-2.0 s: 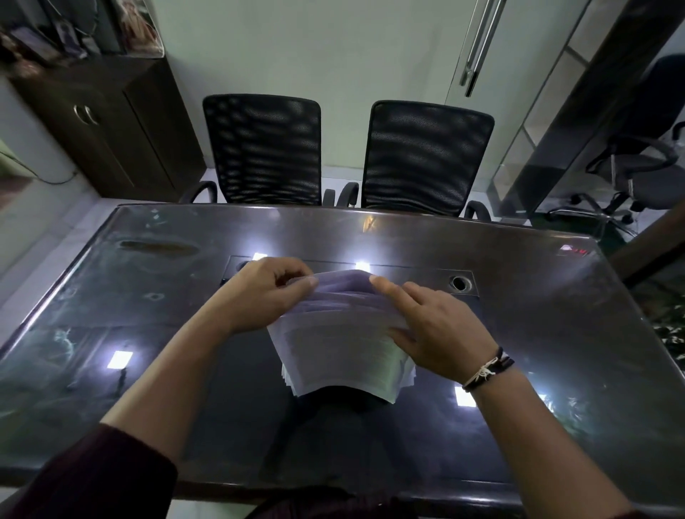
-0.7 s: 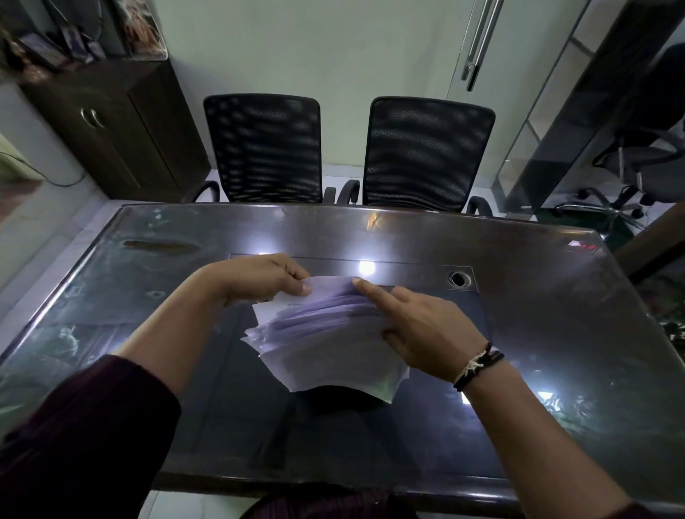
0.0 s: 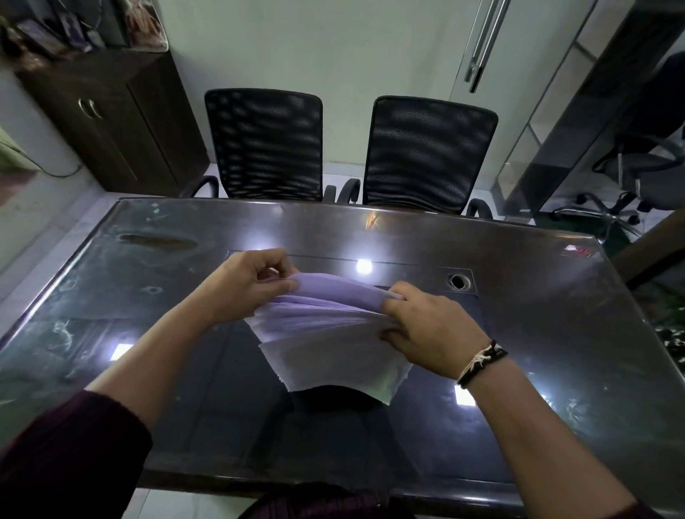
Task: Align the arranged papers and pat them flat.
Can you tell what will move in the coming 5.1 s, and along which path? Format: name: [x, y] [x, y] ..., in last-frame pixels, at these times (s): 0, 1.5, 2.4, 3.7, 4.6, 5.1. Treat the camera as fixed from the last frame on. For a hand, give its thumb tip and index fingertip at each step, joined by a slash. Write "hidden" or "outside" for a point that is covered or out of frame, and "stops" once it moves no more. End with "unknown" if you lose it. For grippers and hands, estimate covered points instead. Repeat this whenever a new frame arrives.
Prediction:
stack of white printed papers: [336, 337] [342, 314] [342, 313] [344, 313] [346, 318] [333, 320]
left hand: [297, 287]/[285, 288] [312, 322]/[291, 291] [309, 295]/[312, 260] [329, 305]/[334, 254] [305, 304]/[313, 282] [307, 315]/[295, 307]
right hand: [381, 330]/[379, 308] [375, 322]/[381, 291] [394, 300]/[386, 266] [378, 312]/[382, 265] [383, 306]/[404, 242] [370, 315]/[368, 295]

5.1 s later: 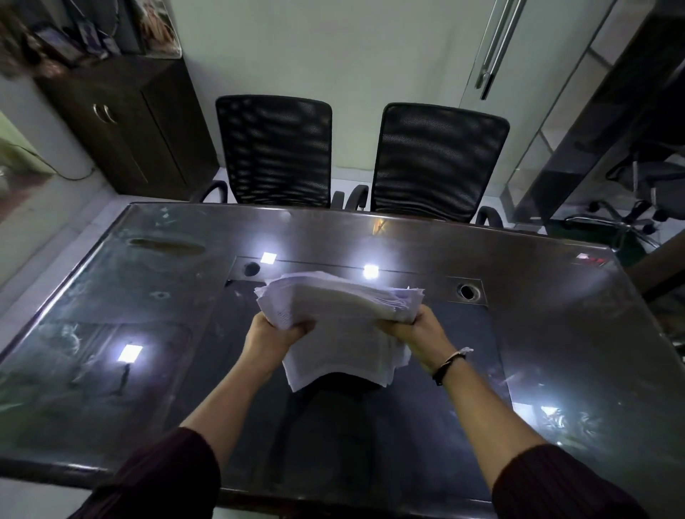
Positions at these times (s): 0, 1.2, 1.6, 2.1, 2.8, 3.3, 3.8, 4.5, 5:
stack of white printed papers: [340, 331] [362, 340] [363, 351] [365, 331] [368, 313] [367, 334] [369, 332] [380, 321] [381, 319]
left hand: [314, 326]/[303, 317] [337, 344]/[327, 324] [343, 349]/[331, 330] [361, 312]/[353, 306] [325, 322]/[314, 311] [320, 333]/[307, 318] [320, 332]/[305, 316] [333, 329]/[326, 331] [332, 319]/[325, 316]
right hand: [379, 327]/[376, 306] [397, 352]/[398, 336] [386, 364]/[387, 336] [392, 314]/[401, 311] [410, 341]/[415, 320] [417, 344]/[423, 322] [419, 339]/[431, 314] [421, 338]/[424, 328] [421, 332]/[426, 320]

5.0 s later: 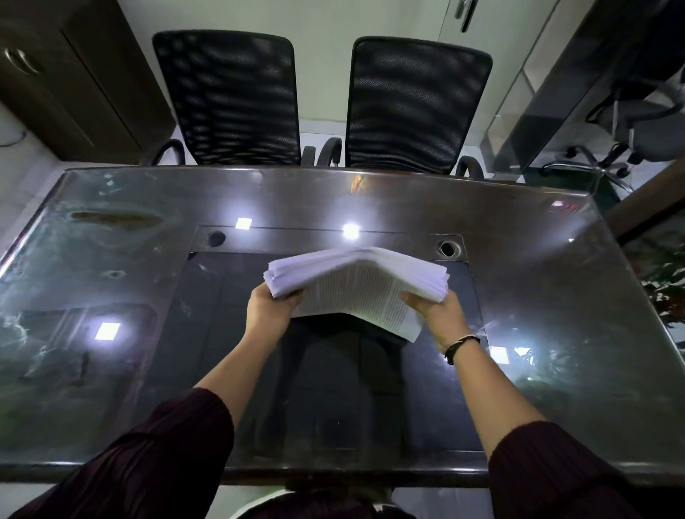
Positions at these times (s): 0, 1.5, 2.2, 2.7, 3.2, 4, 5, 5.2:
stack of white printed papers: [358, 287] [353, 268] [356, 280] [363, 282] [361, 257] [353, 289] [361, 266] [365, 277]
left hand: [305, 291]/[297, 288] [326, 275]/[311, 266] [319, 299]/[313, 285] [317, 261]/[315, 255] [310, 264]/[299, 252] [298, 295]/[255, 268] [325, 261]/[313, 251] [326, 283]/[315, 273]
right hand: [400, 298]/[405, 284] [380, 283]/[386, 267] [387, 299]/[390, 292] [397, 254]/[403, 241] [397, 287]/[402, 269] [406, 288]/[412, 293] [398, 276]/[402, 264] [394, 285]/[399, 278]

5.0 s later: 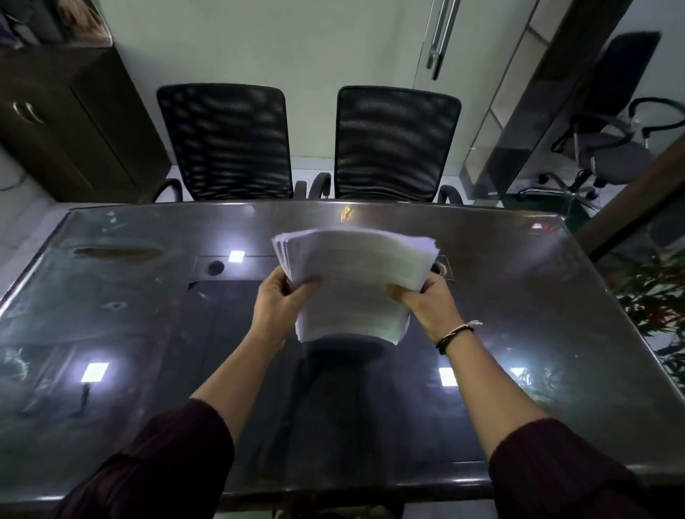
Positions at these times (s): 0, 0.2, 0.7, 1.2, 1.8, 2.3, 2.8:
stack of white printed papers: [353, 285] [357, 296] [363, 300] [353, 338] stops
left hand: [320, 282]/[309, 274] [322, 303]/[312, 295] [323, 316]/[316, 315] [322, 335]/[304, 326] [353, 379]/[352, 331] [354, 379]/[351, 335] [340, 372]/[345, 329]
right hand: [388, 293]/[390, 281] [384, 302]/[388, 295] [387, 311]/[392, 305] [378, 325]/[392, 324] [347, 309]/[352, 287] [312, 307]/[313, 306] [356, 339]/[362, 321]

